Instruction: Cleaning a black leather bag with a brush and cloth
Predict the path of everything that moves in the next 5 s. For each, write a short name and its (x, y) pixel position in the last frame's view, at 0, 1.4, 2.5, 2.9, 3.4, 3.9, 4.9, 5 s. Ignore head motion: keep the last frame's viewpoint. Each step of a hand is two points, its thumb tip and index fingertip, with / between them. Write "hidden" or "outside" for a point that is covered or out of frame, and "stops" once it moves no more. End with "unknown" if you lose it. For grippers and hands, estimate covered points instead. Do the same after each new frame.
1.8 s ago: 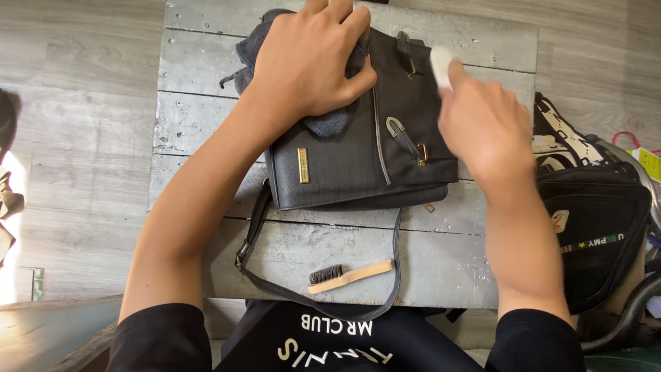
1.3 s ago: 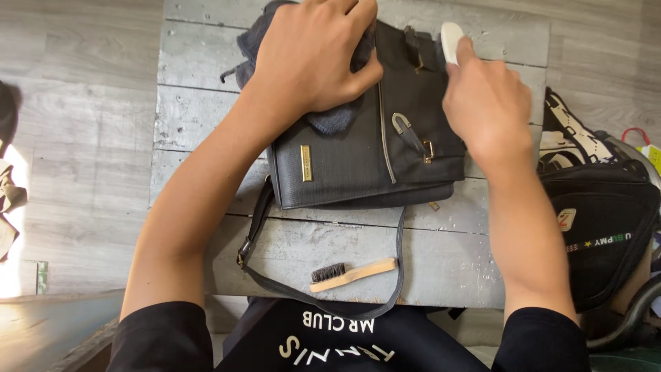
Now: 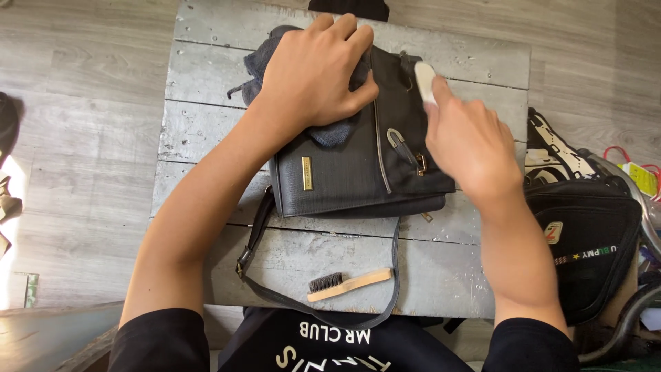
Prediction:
white scrub brush: (428, 87) (436, 62) (429, 69) (424, 49) (433, 88) (392, 42) (392, 83) (389, 131)
right hand: (434, 107)/(436, 90) (434, 83)/(448, 57) (432, 93)/(440, 58) (421, 76)/(437, 38) (435, 112)/(439, 81) (394, 65)/(403, 38) (403, 111)/(397, 76) (402, 153)/(392, 112)

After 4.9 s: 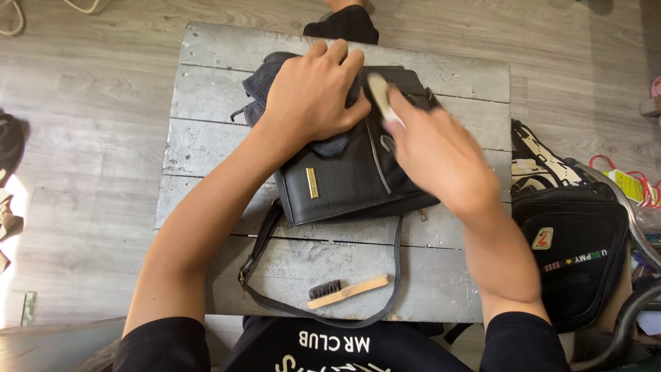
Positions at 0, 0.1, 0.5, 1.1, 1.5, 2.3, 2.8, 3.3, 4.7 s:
white scrub brush: (383, 99) (382, 143) (386, 132) (376, 137) (380, 153) (371, 156) (374, 124) (382, 99) (386, 85)
right hand: (394, 125)/(388, 93) (395, 162)/(384, 125) (397, 162)/(392, 128) (390, 160)/(384, 126) (391, 180)/(390, 141) (380, 187)/(381, 141) (380, 150)/(387, 108) (390, 126)/(393, 84) (396, 115)/(400, 73)

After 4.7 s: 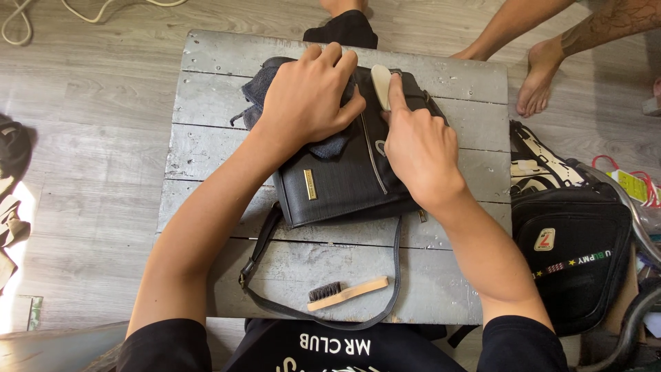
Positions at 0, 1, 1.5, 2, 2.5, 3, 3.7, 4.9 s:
white scrub brush: (383, 88) (383, 88) (384, 88) outside (381, 77) (388, 93) (394, 135) (390, 131)
right hand: (393, 117)/(397, 76) (409, 131)/(397, 76) (404, 125)/(398, 75) outside (392, 102)/(383, 67) (396, 118)/(389, 77) (401, 159)/(399, 123) (397, 160)/(392, 115)

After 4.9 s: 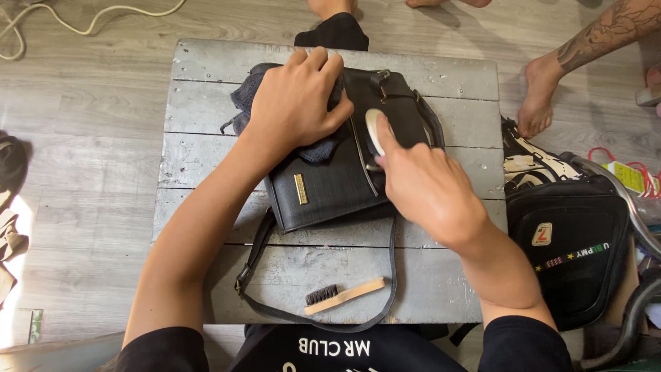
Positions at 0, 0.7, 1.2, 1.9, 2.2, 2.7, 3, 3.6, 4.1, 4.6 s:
white scrub brush: (377, 132) (374, 112) (376, 155) (380, 145) (388, 142) (390, 176) (379, 163) (380, 157) (382, 126) (374, 112)
right hand: (385, 161)/(379, 116) (381, 134)/(372, 92) (383, 181)/(373, 139) (382, 170)/(380, 130) (389, 172)/(390, 124) (398, 207)/(389, 159) (386, 196)/(379, 149) (386, 186)/(380, 140) (381, 158)/(384, 113) (374, 142)/(373, 95)

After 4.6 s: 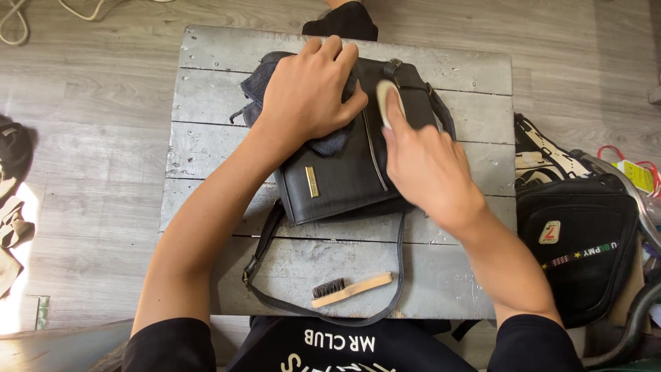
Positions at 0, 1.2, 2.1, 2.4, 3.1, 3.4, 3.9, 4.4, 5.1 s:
white scrub brush: (388, 104) (392, 92) (391, 139) (382, 103) (386, 135) (391, 171) (388, 135) (391, 111) (390, 146)
right hand: (388, 135)/(388, 86) (393, 122)/(394, 75) (395, 170)/(389, 125) (381, 135)/(381, 86) (390, 167)/(383, 121) (399, 203)/(391, 154) (391, 165)/(386, 121) (390, 142)/(390, 97) (391, 171)/(388, 128)

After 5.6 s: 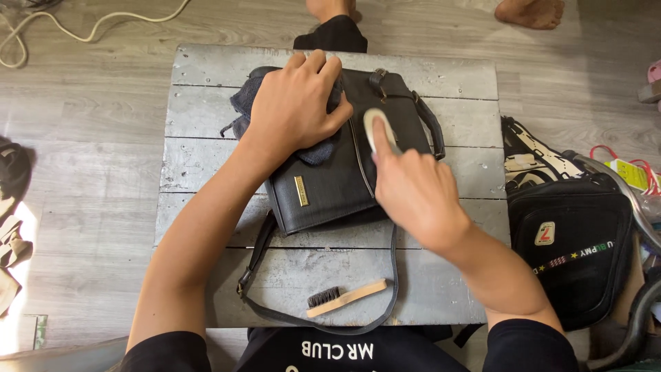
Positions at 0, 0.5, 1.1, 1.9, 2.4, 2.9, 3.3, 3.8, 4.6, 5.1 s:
white scrub brush: (379, 132) (391, 115) (381, 157) (387, 161) (386, 149) (386, 159) (383, 138) (382, 136) (384, 130) (380, 129)
right hand: (379, 158)/(379, 116) (404, 153)/(392, 100) (396, 188)/(382, 139) (406, 198)/(389, 145) (401, 196)/(388, 138) (387, 189)/(384, 146) (384, 168)/(381, 123) (384, 164)/(381, 122) (380, 158)/(382, 118) (383, 159)/(379, 115)

